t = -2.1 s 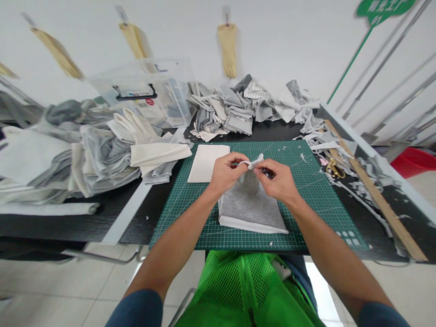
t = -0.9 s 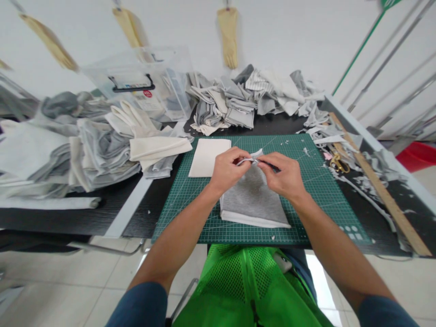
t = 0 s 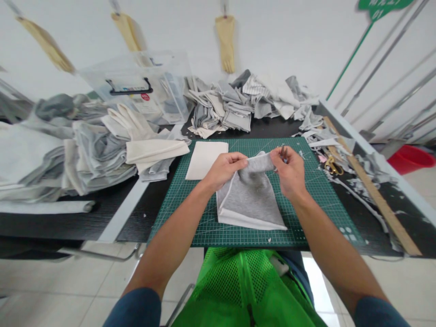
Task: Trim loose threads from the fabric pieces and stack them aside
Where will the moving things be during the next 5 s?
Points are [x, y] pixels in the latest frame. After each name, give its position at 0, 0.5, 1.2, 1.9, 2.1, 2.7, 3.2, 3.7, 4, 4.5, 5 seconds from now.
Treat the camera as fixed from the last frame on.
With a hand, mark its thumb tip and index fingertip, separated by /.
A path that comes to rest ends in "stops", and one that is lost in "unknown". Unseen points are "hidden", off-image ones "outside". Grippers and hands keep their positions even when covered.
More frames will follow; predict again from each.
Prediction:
black thread snips: [283, 154] [293, 153] [273, 163] [261, 166] [271, 166] [265, 165] [273, 161] [276, 158] [268, 159] [261, 164] [261, 164]
left hand: [250, 164]/[249, 164] [244, 168]/[243, 168] [252, 177]/[251, 168] [251, 170]/[248, 158] [245, 171]/[246, 158] [247, 157]/[241, 151] [250, 163]/[249, 164] [254, 165]/[252, 160] [251, 160]/[241, 153] [248, 157]/[238, 152] [250, 158]/[240, 155]
right hand: [271, 152]/[272, 158] [282, 146]/[282, 153] [257, 162]/[258, 166] [252, 168]/[252, 163] [254, 164]/[256, 167] [252, 167]/[253, 161] [259, 159]/[260, 168] [263, 157]/[264, 157] [261, 160]/[257, 152] [256, 164]/[253, 155] [256, 164]/[252, 156]

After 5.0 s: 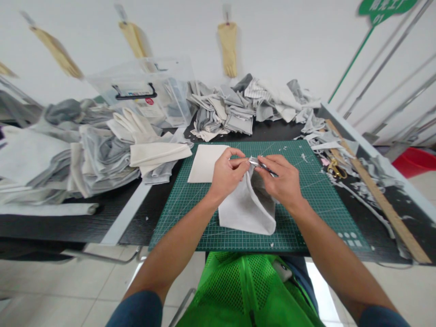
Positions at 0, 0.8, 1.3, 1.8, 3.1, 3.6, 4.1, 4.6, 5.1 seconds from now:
left hand: [253, 162]/[243, 159] [252, 161]/[242, 156] [250, 163]/[241, 155] [248, 166]/[244, 157] [253, 161]/[249, 162] [253, 162]/[249, 161] [250, 162]/[247, 161] [253, 166]/[249, 164] [254, 166]/[251, 165]
right hand: [258, 168]/[255, 159] [260, 168]/[255, 161] [262, 167]/[260, 159] [255, 176]/[253, 171] [256, 172]/[253, 164] [258, 171]/[253, 163] [260, 171]/[256, 163] [259, 174]/[253, 166] [260, 173]/[253, 166]

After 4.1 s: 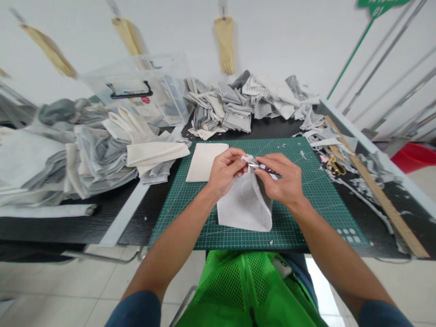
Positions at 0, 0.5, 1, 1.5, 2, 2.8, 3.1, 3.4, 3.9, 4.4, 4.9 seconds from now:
black thread snips: [263, 168] [261, 170] [261, 169] [261, 169] [262, 168] [264, 169] [263, 169] [262, 168] [263, 169] [271, 165] [265, 167]
left hand: [248, 160]/[245, 158] [251, 164]/[247, 162] [251, 164]/[248, 163] [252, 164]/[249, 163] [252, 164]/[250, 163] [254, 168]/[251, 165] [254, 168]/[251, 163] [254, 168]/[252, 163] [255, 168]/[253, 164] [250, 161]/[246, 163] [253, 163]/[248, 161]

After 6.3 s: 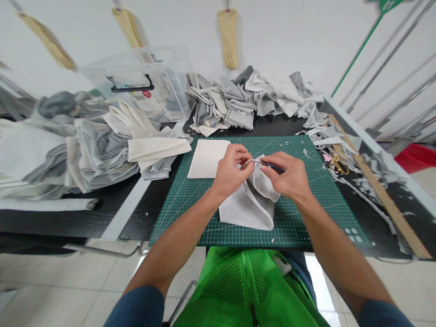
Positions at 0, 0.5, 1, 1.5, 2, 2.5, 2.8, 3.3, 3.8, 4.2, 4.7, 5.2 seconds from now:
gray fabric piece: [249, 196] [249, 196] [249, 196] [250, 196] [253, 195] [250, 198] [251, 198] [252, 191] [250, 192] [250, 192] [249, 190] [251, 180]
black thread snips: [271, 165] [270, 166] [269, 166] [269, 167] [285, 152] [268, 166] [274, 163] [289, 153] [280, 157] [278, 157] [284, 154] [291, 149]
left hand: [253, 164]/[246, 154] [253, 166]/[249, 155] [254, 166]/[248, 156] [254, 166]/[247, 155] [255, 166]/[247, 153] [254, 159]/[247, 155] [270, 181]/[258, 162] [251, 161]/[252, 162] [260, 165]/[256, 163] [258, 161]/[256, 168] [249, 172]/[250, 167] [251, 159]/[252, 163]
right hand: [261, 168]/[258, 162] [260, 169]/[257, 164] [260, 168]/[257, 165] [260, 168]/[257, 164] [274, 152]/[274, 150] [255, 165]/[256, 164] [264, 159]/[262, 163] [275, 155]/[275, 159] [267, 156]/[268, 167] [265, 159]/[264, 167] [271, 151]/[270, 156] [277, 150]/[277, 158]

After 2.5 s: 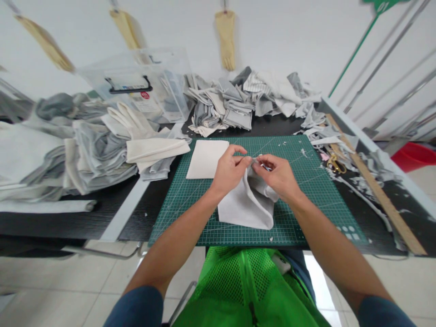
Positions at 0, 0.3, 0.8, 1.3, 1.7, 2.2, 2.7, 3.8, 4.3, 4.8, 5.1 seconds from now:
gray fabric piece: [248, 197] [249, 197] [250, 191] [248, 191] [248, 191] [247, 190] [249, 180] [251, 178] [252, 188] [255, 179] [255, 176]
black thread snips: [266, 166] [272, 162] [286, 153] [277, 157] [275, 157] [281, 154] [288, 149] [289, 152] [271, 163] [281, 158] [281, 157]
left hand: [252, 159]/[245, 155] [268, 180]/[256, 162] [249, 161]/[250, 162] [258, 165]/[254, 163] [255, 161]/[253, 167] [247, 172]/[248, 167] [248, 159]/[250, 163] [243, 162]/[243, 159] [253, 173]/[255, 165] [246, 165]/[245, 161] [246, 158]/[246, 157]
right hand: [253, 165]/[254, 164] [262, 159]/[259, 163] [272, 155]/[272, 159] [264, 156]/[266, 167] [262, 159]/[262, 166] [269, 151]/[268, 156] [274, 150]/[275, 158] [275, 153]/[278, 154] [261, 160]/[257, 157] [267, 160]/[268, 160] [269, 158]/[269, 162]

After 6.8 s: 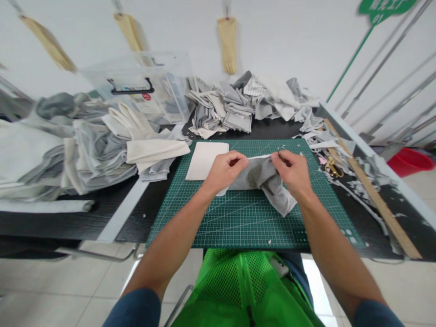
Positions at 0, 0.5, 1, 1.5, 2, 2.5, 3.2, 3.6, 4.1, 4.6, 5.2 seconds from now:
black thread snips: [283, 160] [272, 167] [278, 162] [275, 167] [277, 162] [278, 162] [285, 158] [283, 157] [278, 173] [272, 168] [261, 171]
left hand: [249, 161]/[247, 167] [254, 173]/[254, 171] [248, 162]/[247, 168] [258, 184]/[253, 168] [246, 166]/[251, 165] [251, 182]/[247, 169] [246, 168]/[243, 165] [244, 159]/[241, 162] [240, 161]/[236, 155] [248, 163]/[238, 160] [241, 152]/[232, 151]
right hand: [272, 157]/[271, 165] [259, 165]/[256, 165] [268, 161]/[264, 154] [262, 162]/[264, 172] [263, 160]/[266, 170] [262, 163]/[266, 171] [270, 157]/[274, 164] [268, 158]/[273, 166] [264, 177]/[256, 175] [260, 170]/[258, 165] [256, 176]/[250, 164]

